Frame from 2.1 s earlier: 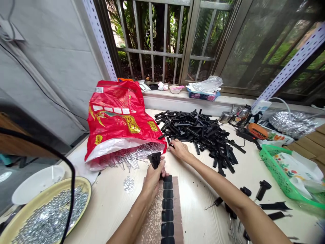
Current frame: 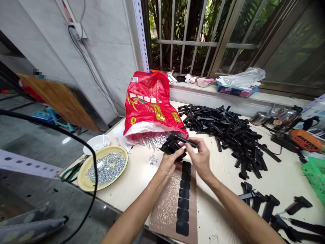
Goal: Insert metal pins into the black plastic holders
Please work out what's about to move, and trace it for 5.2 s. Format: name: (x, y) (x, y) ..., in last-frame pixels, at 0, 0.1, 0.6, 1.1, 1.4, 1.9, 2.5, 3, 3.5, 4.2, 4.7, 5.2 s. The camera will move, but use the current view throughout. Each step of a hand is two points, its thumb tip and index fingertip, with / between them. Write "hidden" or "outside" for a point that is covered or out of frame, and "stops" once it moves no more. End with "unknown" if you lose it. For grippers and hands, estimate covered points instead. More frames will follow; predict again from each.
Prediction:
bunch of black plastic holders: (172, 146) (168, 148) (152, 154) (152, 155) (155, 154) (147, 153) (153, 155) (159, 155) (150, 152) (153, 151) (144, 148) (142, 150)
black plastic holder: (185, 141) (178, 145) hidden hidden hidden hidden hidden hidden hidden hidden hidden hidden
left hand: (183, 150)/(181, 142) (179, 152)/(179, 145) (162, 157)/(161, 155) (160, 158)/(160, 154) (165, 158)/(163, 151) (159, 157)/(155, 149) (159, 159)/(156, 154) (161, 161)/(161, 156) (158, 158)/(156, 152) (159, 157)/(157, 154) (155, 154)/(153, 149) (153, 154)/(151, 150)
right hand: (191, 144)/(191, 139) (183, 150)/(181, 145) (177, 142)/(175, 142) (190, 145)/(188, 146) (187, 144)/(184, 144) (177, 143)/(176, 144) (181, 142)/(179, 142) (171, 141)/(168, 143) (169, 147)/(170, 149) (169, 141)/(167, 144) (173, 138)/(171, 138) (169, 147)/(167, 147)

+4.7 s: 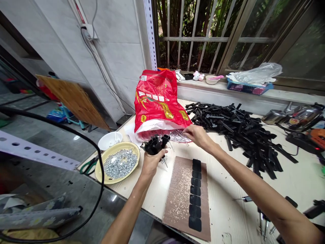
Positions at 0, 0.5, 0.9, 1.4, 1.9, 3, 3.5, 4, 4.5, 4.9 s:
bunch of black plastic holders: (155, 145) (154, 147) (164, 146) (164, 149) (162, 149) (163, 149) (152, 145) (154, 142) (167, 143) (172, 145)
thin metal pin: hidden (172, 142) (174, 123) (160, 136) (162, 141) hidden hidden hidden hidden hidden
left hand: (167, 151)/(165, 146) (164, 151)/(162, 148) (169, 153)/(168, 150) (168, 155)/(168, 154) (163, 154)/(165, 150) (169, 155)/(168, 153) (162, 147)/(158, 141) (163, 149)/(160, 147) (166, 152)/(166, 152) (173, 154)/(173, 153)
right hand: (183, 136)/(182, 136) (178, 145)/(176, 145) (174, 131)/(177, 116) (164, 140)/(161, 131) (163, 142)/(162, 142) (166, 140)/(164, 135) (172, 140)/(173, 142) (178, 136)/(177, 139) (179, 131)/(175, 134) (177, 138)/(173, 141)

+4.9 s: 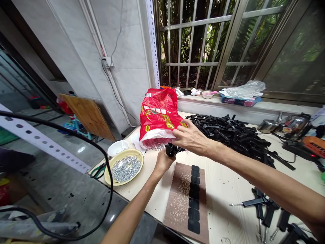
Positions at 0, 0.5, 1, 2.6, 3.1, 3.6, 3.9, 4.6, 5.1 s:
bunch of black plastic holders: (172, 149) (179, 144) (190, 142) (193, 143) (208, 153) (208, 157) stops
black holder with metal pin: hidden hidden hidden hidden hidden (216, 191) (223, 183) (201, 173) (194, 174)
left hand: (173, 157)/(173, 157) (185, 147)/(184, 143) (190, 142)/(189, 141) (199, 147)/(195, 147) (208, 153)/(207, 143) (214, 184)/(224, 171) (162, 162)/(164, 162) (166, 161)/(166, 163) (181, 164)/(180, 165)
right hand: (175, 141)/(172, 143) (186, 144)/(178, 143) (190, 143)/(190, 138) (210, 143)/(211, 147) (229, 162)/(234, 159) (215, 161)/(213, 159) (216, 165)/(215, 160) (194, 171)/(189, 166) (190, 171)/(182, 165)

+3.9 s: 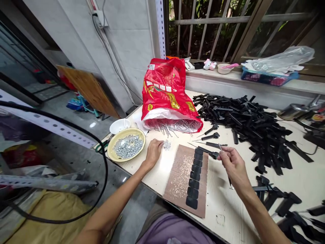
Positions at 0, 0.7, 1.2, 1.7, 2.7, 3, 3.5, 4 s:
black holder with metal pin: (227, 169) (204, 159) (198, 159) (200, 161) (202, 162) (209, 165) (213, 171) (211, 185)
left hand: (163, 143)/(166, 143) (167, 142)/(167, 145) (183, 148)/(182, 149) (187, 152)/(185, 151) (191, 154)/(189, 154) (195, 157)/(193, 152) (188, 156)/(186, 145) (188, 155)/(187, 145)
right hand: (222, 151)/(221, 146) (197, 155)/(192, 150) (192, 155)/(184, 148) (194, 159)/(193, 157) (196, 158)/(194, 160) (206, 162)/(202, 160) (209, 170)/(202, 168) (208, 172)/(204, 175)

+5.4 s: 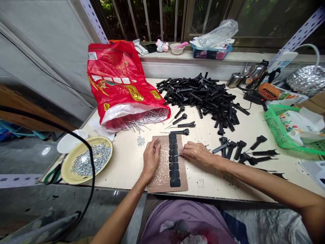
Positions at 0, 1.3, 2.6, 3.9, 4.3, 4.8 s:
black holder with metal pin: (186, 154) (206, 142) stops
black holder with metal pin: (207, 150) (179, 126) (177, 142) (179, 145) stops
left hand: (159, 146)/(159, 139) (137, 137)/(139, 138) (159, 137)/(158, 137) (164, 140)/(164, 141) (165, 141)/(164, 141) (165, 142)/(164, 144)
right hand: (185, 154)/(185, 156) (172, 129)/(167, 126) (169, 140)/(164, 137) (173, 143)/(172, 144) stops

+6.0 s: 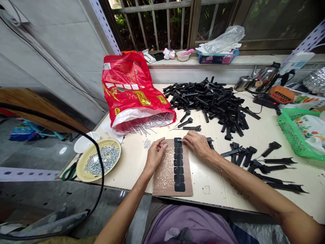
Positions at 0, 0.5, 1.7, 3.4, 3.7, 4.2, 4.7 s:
black holder with metal pin: (187, 142) (187, 163) hidden hidden hidden hidden hidden
bunch of pinned black holders: (241, 155) (241, 155) (241, 155) (239, 141) (235, 141) (241, 141) outside
bunch of pinned black holders: (274, 173) (274, 173) (274, 173) (282, 165) (296, 165) outside outside
left hand: (168, 146)/(165, 138) (164, 147)/(164, 139) (164, 147)/(165, 140) (228, 154)/(231, 140) (221, 151)/(222, 148) (233, 151)/(232, 151) outside
right hand: (184, 141)/(185, 143) (186, 158)/(185, 163) unknown

